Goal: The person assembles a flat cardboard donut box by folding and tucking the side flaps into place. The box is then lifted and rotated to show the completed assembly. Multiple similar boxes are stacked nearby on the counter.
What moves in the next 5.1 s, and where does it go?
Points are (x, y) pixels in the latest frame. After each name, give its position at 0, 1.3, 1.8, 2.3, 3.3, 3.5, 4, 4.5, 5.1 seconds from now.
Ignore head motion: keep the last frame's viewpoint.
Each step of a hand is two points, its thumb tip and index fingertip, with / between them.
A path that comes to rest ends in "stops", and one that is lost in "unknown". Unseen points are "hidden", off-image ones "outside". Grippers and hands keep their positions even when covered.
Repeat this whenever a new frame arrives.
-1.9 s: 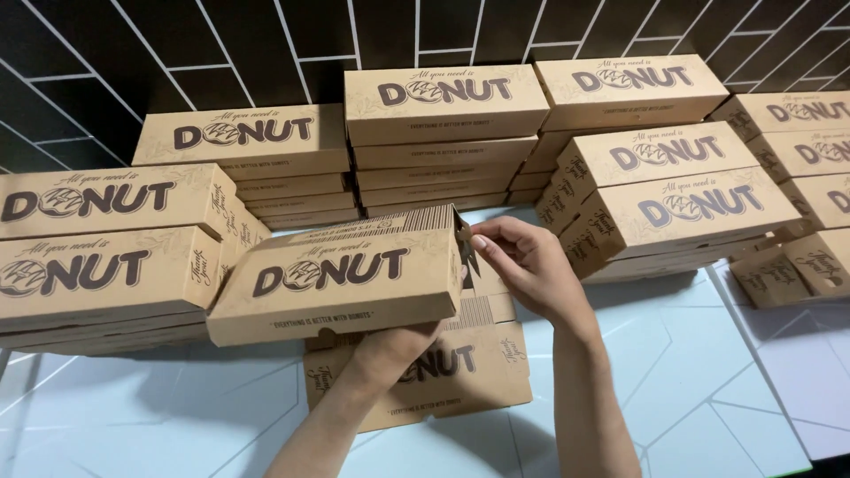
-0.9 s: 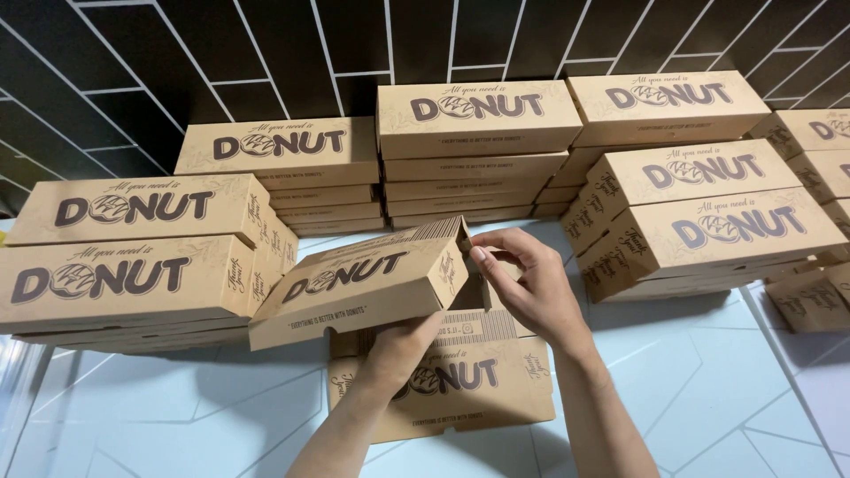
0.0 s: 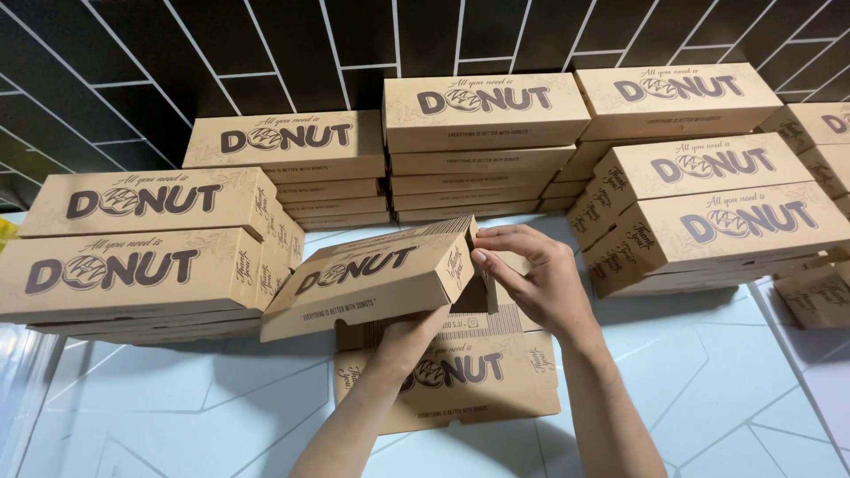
partly folded brown cardboard donut box: (376, 276) (395, 260) (407, 240) (404, 237) (395, 254) (394, 255) (395, 253) (397, 253) (405, 246)
left hand: (468, 288)/(440, 292) (526, 302)/(484, 266) (502, 278)/(468, 277) (492, 261)/(464, 226) (476, 261)/(438, 222) (478, 263)/(440, 227) (470, 260)/(447, 232) (468, 267)/(460, 248) (476, 257)/(465, 243)
right hand: (476, 254)/(472, 241) (485, 272)/(493, 213) (498, 254)/(501, 229) (492, 248)/(489, 244) (482, 259)/(481, 248) (484, 260)/(480, 249) (481, 262)/(481, 253) (479, 266)/(486, 212) (483, 254)/(484, 201)

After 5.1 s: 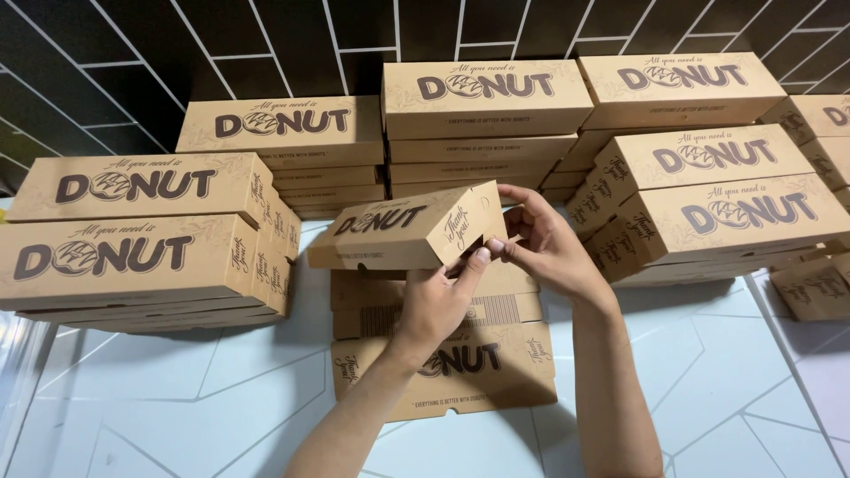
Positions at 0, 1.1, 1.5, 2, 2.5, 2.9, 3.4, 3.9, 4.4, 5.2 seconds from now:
partly folded brown cardboard donut box: (412, 231) (477, 199) (450, 239) (464, 233) (467, 224) (459, 227) (485, 236) (481, 238) (479, 237) (486, 231)
left hand: (484, 241)/(472, 227) (348, 250)/(321, 188) (368, 219)/(373, 199) (418, 244)/(414, 178) (402, 227)/(428, 198) (397, 227)/(411, 205) (413, 207)/(421, 196) (420, 214)/(418, 203) (416, 213)/(416, 204) (432, 226)/(441, 197)
right hand: (490, 240)/(491, 186) (583, 189)/(562, 176) (535, 236)/(553, 268) (428, 250)/(422, 254) (443, 236)/(438, 238) (442, 236)/(435, 234) (426, 221)/(431, 226) (435, 215)/(436, 206) (431, 218)/(432, 199) (443, 211)/(437, 210)

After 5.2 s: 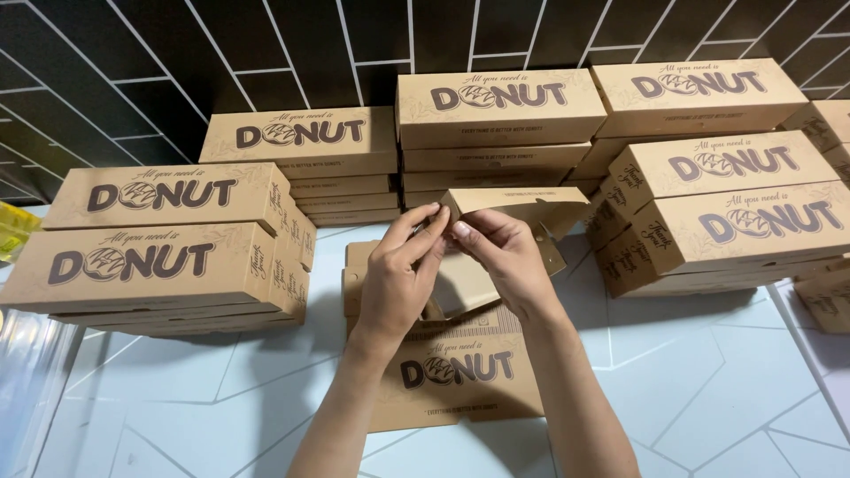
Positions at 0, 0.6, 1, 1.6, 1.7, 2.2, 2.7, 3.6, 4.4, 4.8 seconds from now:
partly folded brown cardboard donut box: (494, 242) (493, 232) (496, 223) (509, 232) (509, 233) stops
left hand: (441, 237)/(450, 209) (450, 242)/(444, 203) (425, 256)/(406, 197) (427, 235)/(433, 205) (430, 231)/(434, 211) (422, 227)/(421, 219) (418, 228)/(420, 224) (422, 229)/(422, 223) stops
right hand: (452, 222)/(446, 221) (456, 227)/(460, 235) (465, 218)/(471, 255) (441, 229)/(465, 205) (439, 229)/(461, 208) (426, 225)/(437, 236) (427, 233)/(433, 231) (432, 229)/(445, 231) stops

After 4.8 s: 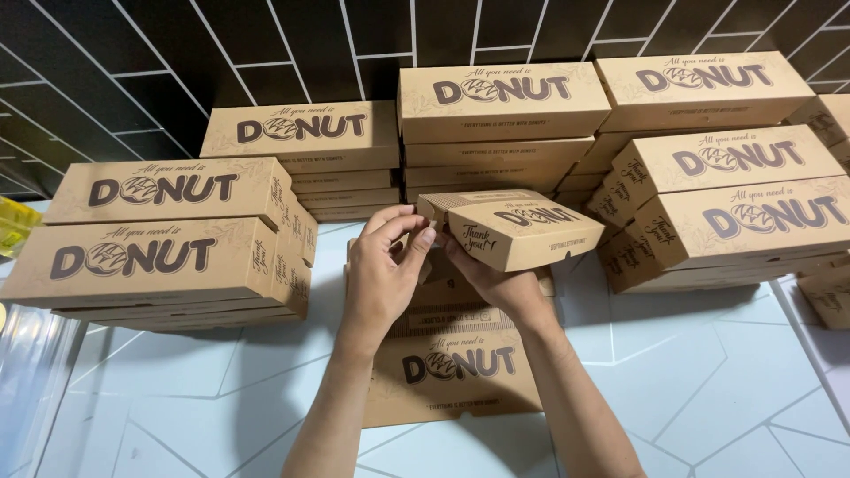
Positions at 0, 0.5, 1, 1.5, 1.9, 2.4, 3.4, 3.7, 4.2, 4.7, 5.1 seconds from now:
partly folded brown cardboard donut box: (506, 230) (504, 229) (504, 231) (506, 228) (503, 226) (489, 216) (497, 220) stops
left hand: (428, 227)/(426, 222) (433, 229)/(425, 223) (437, 230)/(436, 216) (439, 239)/(444, 206) (453, 261)/(438, 229) (422, 230)/(416, 233) (424, 239)/(430, 234) stops
right hand: (436, 225)/(453, 229) (443, 228)/(457, 233) (450, 227)/(463, 235) (449, 219)/(460, 229) (446, 219)/(456, 228) (442, 246)/(440, 229) (439, 232)/(440, 228) stops

